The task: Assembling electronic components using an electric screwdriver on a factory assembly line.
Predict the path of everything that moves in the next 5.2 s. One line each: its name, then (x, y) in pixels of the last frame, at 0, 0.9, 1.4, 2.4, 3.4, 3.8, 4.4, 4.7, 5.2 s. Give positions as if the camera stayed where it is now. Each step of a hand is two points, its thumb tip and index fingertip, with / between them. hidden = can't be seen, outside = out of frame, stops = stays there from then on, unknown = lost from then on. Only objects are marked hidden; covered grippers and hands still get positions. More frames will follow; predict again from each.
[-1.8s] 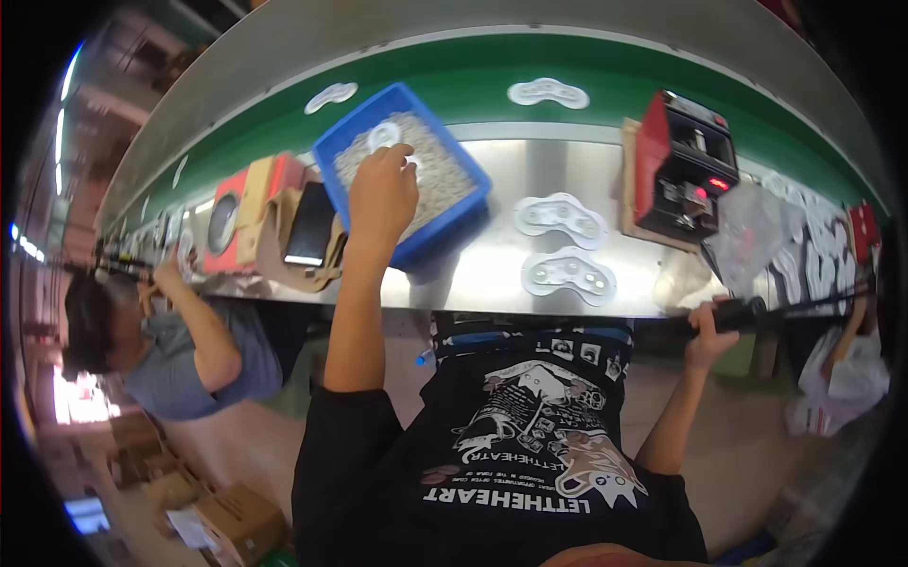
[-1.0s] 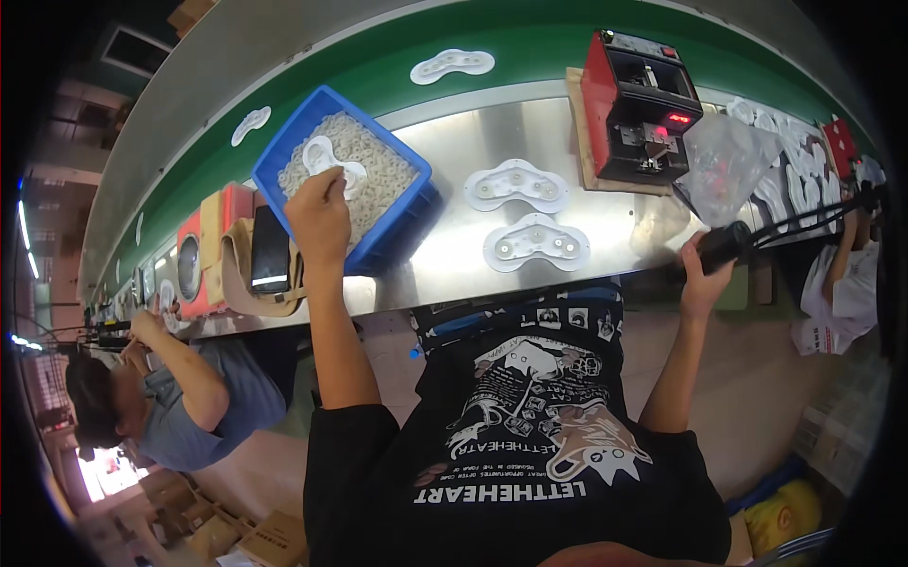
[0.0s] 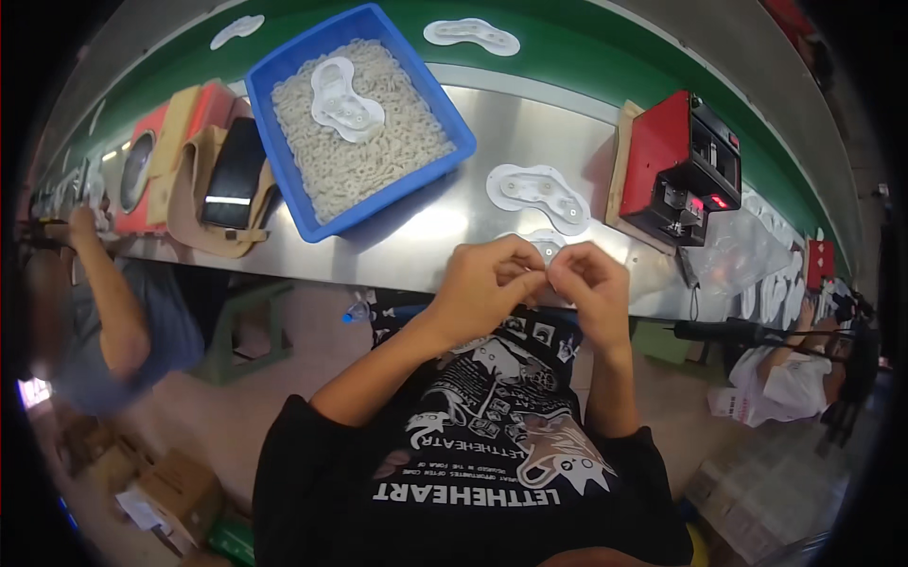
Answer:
black electric screwdriver: (721, 332) (721, 332) (721, 332) (721, 332) (721, 332) (721, 332) (721, 332) (721, 332) (703, 319)
white curved plastic gear housing: (545, 247) (545, 247) (545, 247) (545, 247) (545, 247) (524, 266) (524, 257) (538, 261) (540, 259)
left hand: (533, 275)/(532, 266) (510, 182)/(510, 177) (506, 179)/(504, 174) (363, 150)/(354, 149) (361, 116)/(359, 105) (493, 244)/(499, 226) (510, 268)/(512, 260) (509, 259)/(509, 252) (501, 255)/(504, 245)
right hand: (552, 268)/(553, 264) (525, 184)/(534, 172) (524, 183)/(532, 168) (372, 161)/(369, 159) (554, 158)/(538, 147) (543, 266)/(539, 250) (529, 254)/(537, 240) (553, 257)/(563, 247) (689, 304)/(713, 295)

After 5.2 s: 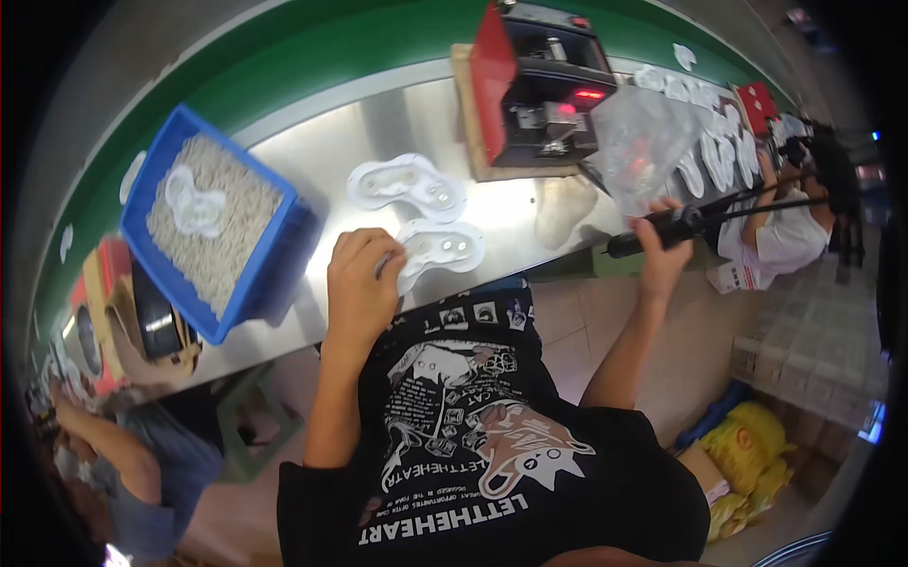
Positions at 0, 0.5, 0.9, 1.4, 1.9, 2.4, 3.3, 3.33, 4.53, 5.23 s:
black electric screwdriver: (661, 231) (648, 240) (699, 242) (699, 242) (699, 242) (699, 242) (699, 242) (699, 242) (706, 85) (469, 189)
white curved plastic gear housing: (433, 248) (420, 243) (415, 244) (419, 235) (405, 232) (398, 221) (405, 229) (410, 227) (435, 233) (436, 232)
left hand: (398, 259)/(395, 249) (387, 250)/(382, 242) (401, 270)/(386, 238) (406, 264)/(387, 235) (392, 266)/(374, 238) (383, 251)/(356, 225) (388, 263)/(368, 237) (391, 262)/(371, 236) (411, 267)/(390, 238) (420, 264)/(395, 235)
right hand: (640, 221)/(665, 199) (582, 249)/(595, 226) (683, 254)/(703, 197) (825, 249)/(840, 250) (844, 269)/(860, 283) (835, 302)/(848, 286) (731, 291)/(738, 261) (717, 287)/(727, 253) (643, 57)/(650, 45) (438, 188)/(451, 138)

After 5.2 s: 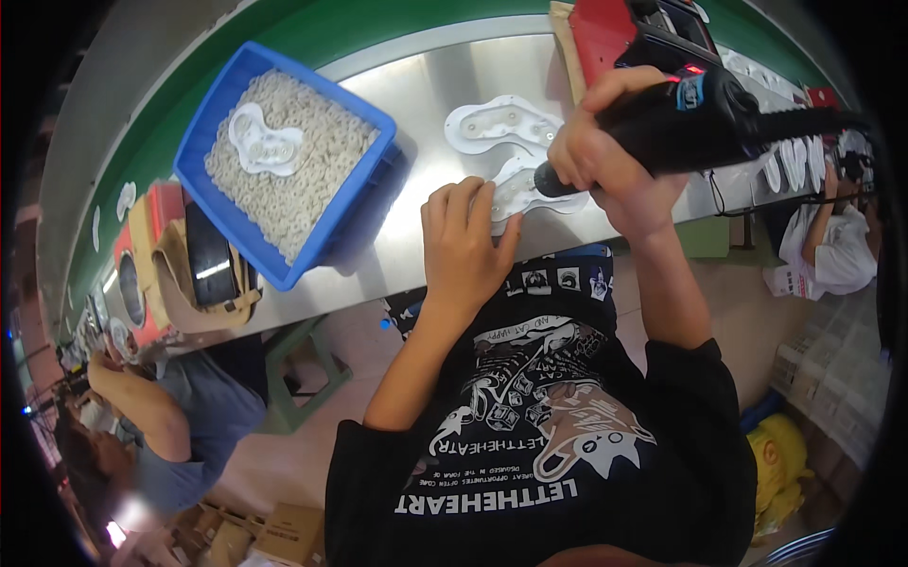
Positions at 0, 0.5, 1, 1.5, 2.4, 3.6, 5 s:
black electric screwdriver: (660, 130) (586, 127) (563, 143) (810, 97) (692, 151) (563, 157) (807, 121)
white curved plastic gear housing: (528, 187) (536, 188) (505, 210) (509, 181) (515, 181) (512, 193) (326, 15)
left hand: (513, 217)/(492, 185) (517, 218)/(496, 185) (515, 222)/(497, 189) (510, 218)/(491, 187) (511, 216)/(491, 184) (514, 217)/(492, 184) outside
right hand: (576, 133)/(590, 87) (547, 126)/(553, 93) (487, 182)/(497, 146) (735, 36)/(741, 37) (596, 145)/(613, 99) (497, 183)/(513, 143) (719, 96)/(735, 80)

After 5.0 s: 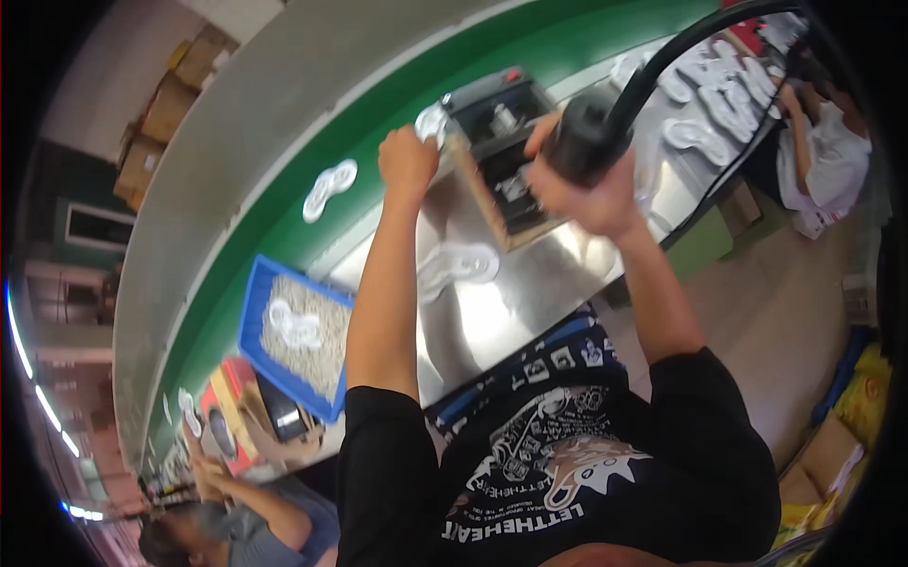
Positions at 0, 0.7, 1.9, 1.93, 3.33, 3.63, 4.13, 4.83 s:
black electric screwdriver: (582, 145) (641, 243) (435, 202) (432, 199) (373, 242) (405, 195) (593, 97) (510, 192)
white curved plastic gear housing: (457, 266) (457, 266) (464, 264) (462, 265) (433, 289) (446, 274) (457, 267) (465, 266)
white curved plastic gear housing: (431, 123) (381, 174) (472, 321) stops
left hand: (430, 143)/(414, 143) (368, 188)/(353, 205) (440, 298)/(434, 285) (440, 299)/(435, 285) (433, 302)/(420, 283) (431, 294)/(424, 283) (426, 296)/(422, 287) (435, 294)/(427, 285)
right hand: (533, 179)/(538, 150) (601, 253)/(608, 228) (402, 225)/(402, 206) (400, 225)/(400, 206) (364, 276)/(364, 242) (386, 237)/(385, 212) (534, 102)/(547, 83) (458, 215)/(458, 185)

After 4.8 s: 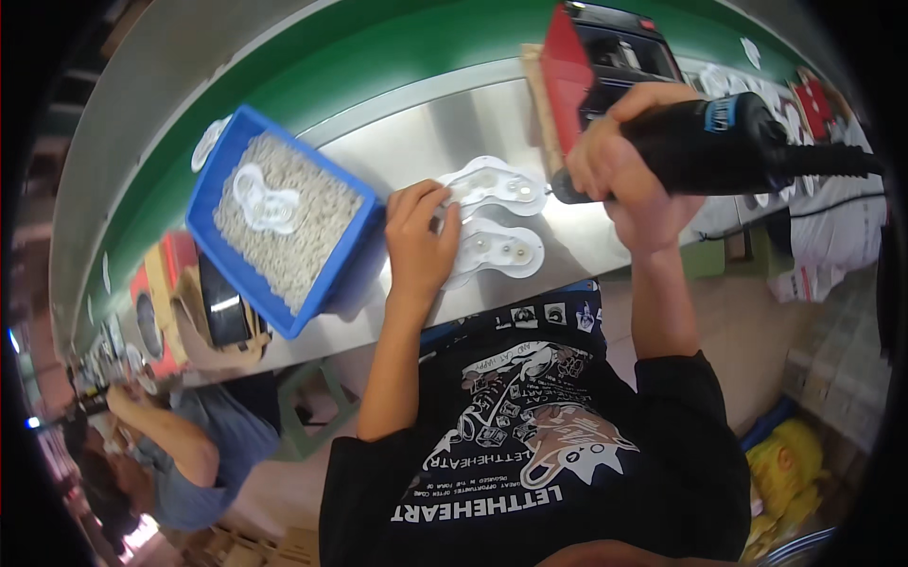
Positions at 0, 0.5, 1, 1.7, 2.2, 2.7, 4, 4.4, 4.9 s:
black electric screwdriver: (681, 146) (499, 96) (505, 99) (421, 155) (412, 147) (407, 145) (707, 245) (682, 237) (704, 253)
white curved plastic gear housing: (490, 186) (503, 188) (506, 191) (492, 181) (478, 165) (475, 167) (378, 27) stops
left hand: (452, 208)/(447, 194) (459, 209)/(454, 197) (461, 211)/(456, 199) (443, 212)/(435, 194) (438, 206)/(431, 188) (436, 206)/(428, 191) (449, 154)/(428, 125) (450, 249)/(439, 207) (300, 232)/(290, 219)
right hand: (597, 133)/(616, 100) (438, 114)/(441, 98) (444, 120)/(450, 104) (402, 193)/(406, 153) (397, 189)/(412, 158) (392, 190)/(403, 158) (686, 253)/(692, 242) (660, 242)/(669, 235) (698, 243)/(725, 236)

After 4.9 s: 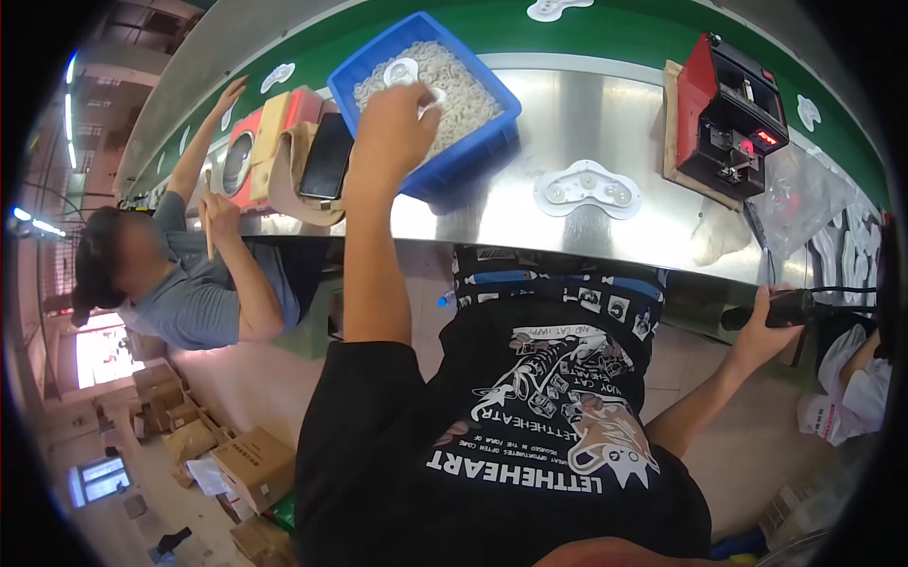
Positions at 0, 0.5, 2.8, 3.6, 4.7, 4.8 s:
black electric screwdriver: (773, 310) (801, 306) stops
white curved plastic gear housing: (587, 190) (587, 190) (587, 190) (597, 186) (607, 186) (606, 186)
left hand: (452, 109)/(447, 98) (439, 118)/(439, 111) (436, 117)/(434, 110) (576, 206)/(579, 196) (578, 179)/(579, 173) (578, 179)/(579, 172)
right hand: (772, 297)/(796, 304) (662, 227)/(677, 203) unknown

